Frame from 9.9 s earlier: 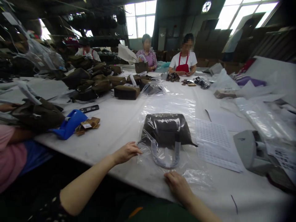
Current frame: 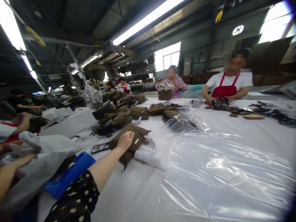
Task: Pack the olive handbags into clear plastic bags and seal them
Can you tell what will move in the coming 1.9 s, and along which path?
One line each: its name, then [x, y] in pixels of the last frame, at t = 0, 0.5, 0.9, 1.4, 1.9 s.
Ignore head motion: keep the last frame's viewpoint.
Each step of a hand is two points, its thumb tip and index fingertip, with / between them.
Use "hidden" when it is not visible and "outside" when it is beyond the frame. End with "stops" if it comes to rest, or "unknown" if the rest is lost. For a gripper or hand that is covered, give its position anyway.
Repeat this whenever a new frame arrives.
olive handbag: [129, 142] [125, 141] outside hidden hidden
left hand: [134, 135]/[133, 138] [148, 146]/[145, 146] [134, 189]/[127, 172] unknown

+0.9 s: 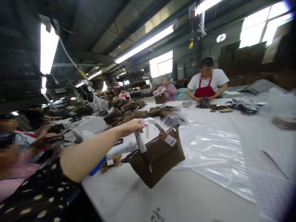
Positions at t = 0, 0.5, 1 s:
olive handbag: [156, 157] outside outside
left hand: [148, 127]/[145, 127] outside/[205, 213] outside

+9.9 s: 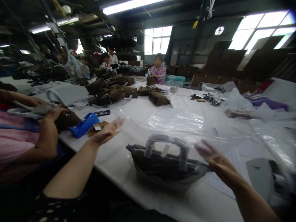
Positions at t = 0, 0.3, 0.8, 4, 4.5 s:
olive handbag: [166, 166] [169, 149] [163, 159] [154, 145] [164, 159]
clear plastic bag: [164, 154] [168, 141] [164, 172] [154, 144] [158, 162]
left hand: [112, 128]/[121, 116] [131, 108]/[134, 113] [138, 166]/[134, 174] unknown
right hand: [213, 159]/[205, 142] [211, 123]/[209, 126] [193, 186]/[188, 193] unknown

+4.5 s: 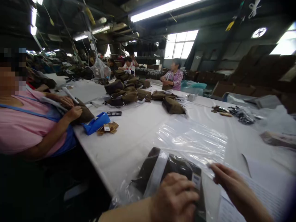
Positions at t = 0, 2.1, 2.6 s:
olive handbag: [169, 182] [178, 176] [177, 177]
clear plastic bag: [162, 183] [181, 168] [182, 170]
left hand: [196, 207]/[201, 195] [129, 152]/[147, 137] [153, 121]/[158, 124]

